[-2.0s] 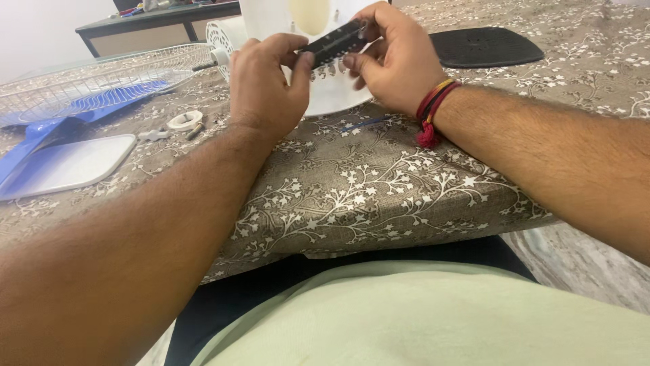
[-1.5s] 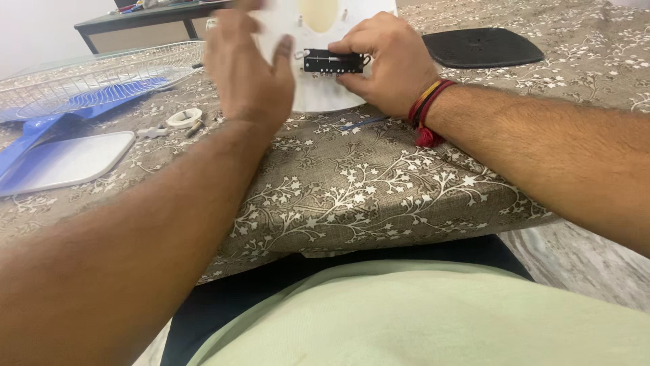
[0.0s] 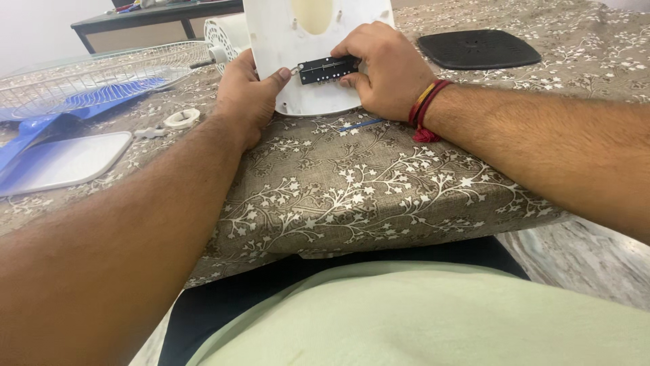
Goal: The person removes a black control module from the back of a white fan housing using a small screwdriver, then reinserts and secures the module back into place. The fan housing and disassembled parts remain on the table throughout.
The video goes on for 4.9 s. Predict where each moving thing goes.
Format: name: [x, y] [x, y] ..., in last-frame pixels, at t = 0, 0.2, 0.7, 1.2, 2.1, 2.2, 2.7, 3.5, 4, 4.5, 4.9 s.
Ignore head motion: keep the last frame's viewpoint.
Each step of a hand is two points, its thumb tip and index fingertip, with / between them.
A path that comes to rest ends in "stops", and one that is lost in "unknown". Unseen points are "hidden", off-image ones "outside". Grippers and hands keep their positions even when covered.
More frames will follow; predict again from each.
left hand: [286, 71]/[281, 59] [285, 69]/[281, 55] [290, 70]/[286, 60] [292, 71]/[285, 63] [291, 73]/[284, 60] [291, 73]/[283, 60] [292, 74]/[283, 68] [230, 52]/[229, 64] [245, 121]/[246, 117] [242, 124]/[246, 123] [245, 119]/[249, 119]
right hand: [344, 82]/[338, 59] [343, 84]/[337, 59] [334, 87]/[328, 56] [333, 97]/[328, 34] [354, 75]/[361, 55] [356, 76]/[361, 56] [349, 78]/[362, 58] [349, 82]/[352, 83] [349, 87]/[350, 87] stops

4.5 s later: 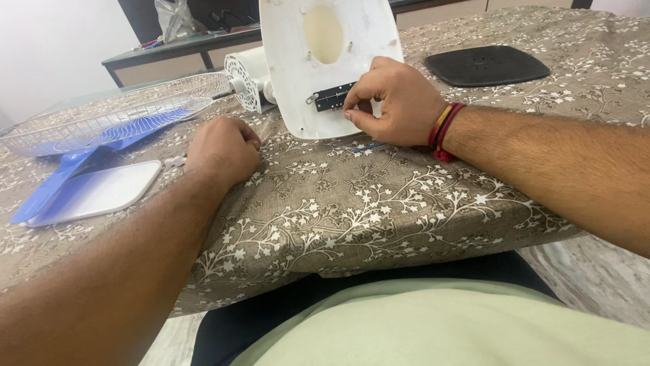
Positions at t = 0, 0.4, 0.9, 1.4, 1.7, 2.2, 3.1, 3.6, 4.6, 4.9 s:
tiny silver screw: hidden hidden hidden hidden [325, 109] [328, 103] [308, 103] stops
left hand: [253, 151]/[257, 150] [256, 146]/[260, 146] [264, 148]/[260, 135] [329, 126]/[321, 122] [331, 117]/[318, 104] [289, 110]/[269, 81] [305, 117]/[303, 99] [305, 118]/[305, 101] [305, 118]/[300, 94] [301, 121]/[303, 99]
right hand: [352, 116]/[355, 116] [352, 118]/[354, 117] [352, 116]/[354, 117] [334, 136]/[336, 122] [335, 125]/[334, 119] [333, 105]/[335, 101] [314, 105]/[317, 99] stops

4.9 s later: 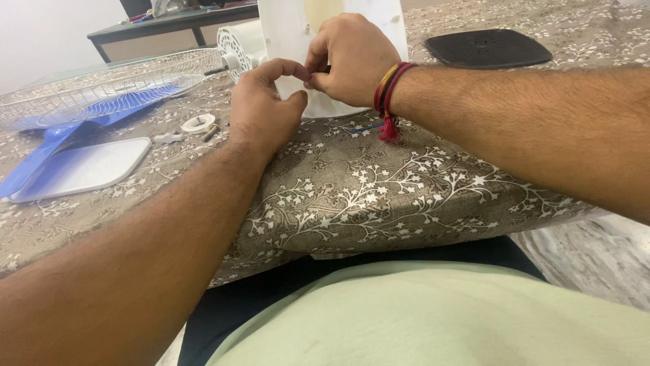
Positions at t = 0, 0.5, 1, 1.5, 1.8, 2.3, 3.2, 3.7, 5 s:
small blue screwdriver: [366, 128] [366, 128] [379, 127] [324, 49] [322, 69] [318, 70] stops
right hand: [311, 78]/[313, 75] [311, 83]/[311, 63] [372, 129]/[376, 124] [339, 57]/[341, 55] [329, 76]/[330, 73] [326, 77]/[329, 77] [321, 69]/[324, 72] [322, 76]/[326, 76] [327, 63]/[330, 65]

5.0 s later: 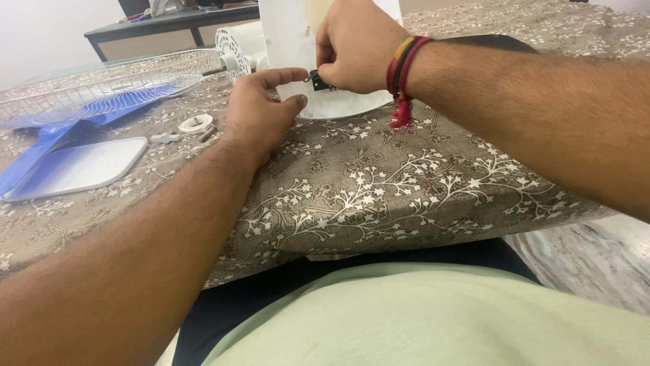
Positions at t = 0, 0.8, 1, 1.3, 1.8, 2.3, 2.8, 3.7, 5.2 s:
small blue screwdriver: [317, 72] [323, 73] [330, 61] [317, 61] [325, 73] [319, 75] [309, 73] hidden [305, 57]
left hand: [305, 102]/[305, 76] [307, 102]/[307, 78] [306, 105]/[308, 79] [306, 105]/[308, 79] [305, 104]/[307, 79] [306, 102]/[306, 76] [305, 105]/[303, 68] [310, 77]/[300, 69] [309, 77]/[303, 71]
right hand: [327, 66]/[330, 68] [334, 74]/[328, 65] [347, 52]/[339, 57] [328, 65]/[325, 60] [332, 75]/[335, 73] [326, 77]/[331, 78] [316, 59]/[314, 65] [297, 54]/[300, 61] [306, 67]/[302, 52]

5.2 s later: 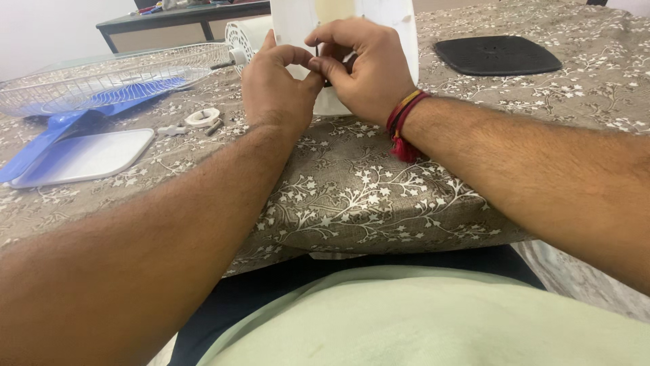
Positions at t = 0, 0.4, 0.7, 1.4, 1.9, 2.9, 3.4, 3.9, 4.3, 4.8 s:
small blue screwdriver: [317, 51] [317, 52] [310, 50] [302, 69] [316, 51] [331, 55] [326, 56] [335, 50] [334, 58] [328, 51]
right hand: [317, 61]/[314, 46] [315, 60]/[323, 58] [316, 62]/[312, 51] [311, 72]/[305, 61] [316, 59]/[321, 57] [321, 62]/[336, 63] [313, 62]/[330, 63] [326, 52]/[327, 53] [322, 63]/[327, 59] [326, 59]/[320, 52]

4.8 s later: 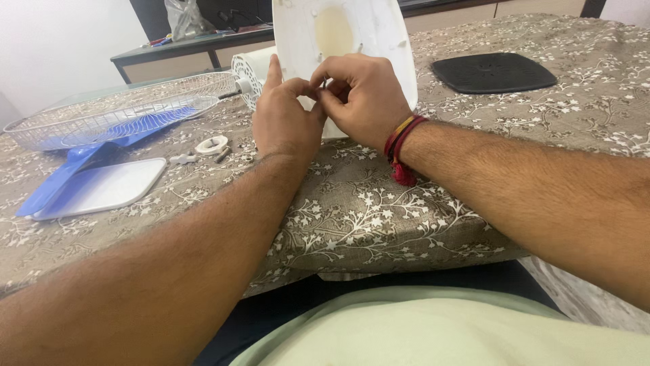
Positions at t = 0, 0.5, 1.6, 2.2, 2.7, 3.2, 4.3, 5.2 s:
small blue screwdriver: [324, 84] [324, 87] [334, 85] [357, 73] [347, 85] [348, 84] [324, 97] [345, 100]
left hand: [323, 103]/[314, 98] [325, 106]/[314, 102] [324, 107]/[318, 100] [313, 108]/[293, 82] [323, 101]/[297, 88] [322, 101]/[297, 87] [319, 104]/[292, 92] [319, 102]/[292, 87]
right hand: [322, 92]/[316, 86] [317, 88]/[322, 89] [326, 92]/[328, 92] [339, 78]/[346, 81] [340, 92]/[339, 89] [338, 89]/[336, 89] [322, 99]/[325, 104] [359, 104]/[348, 97]

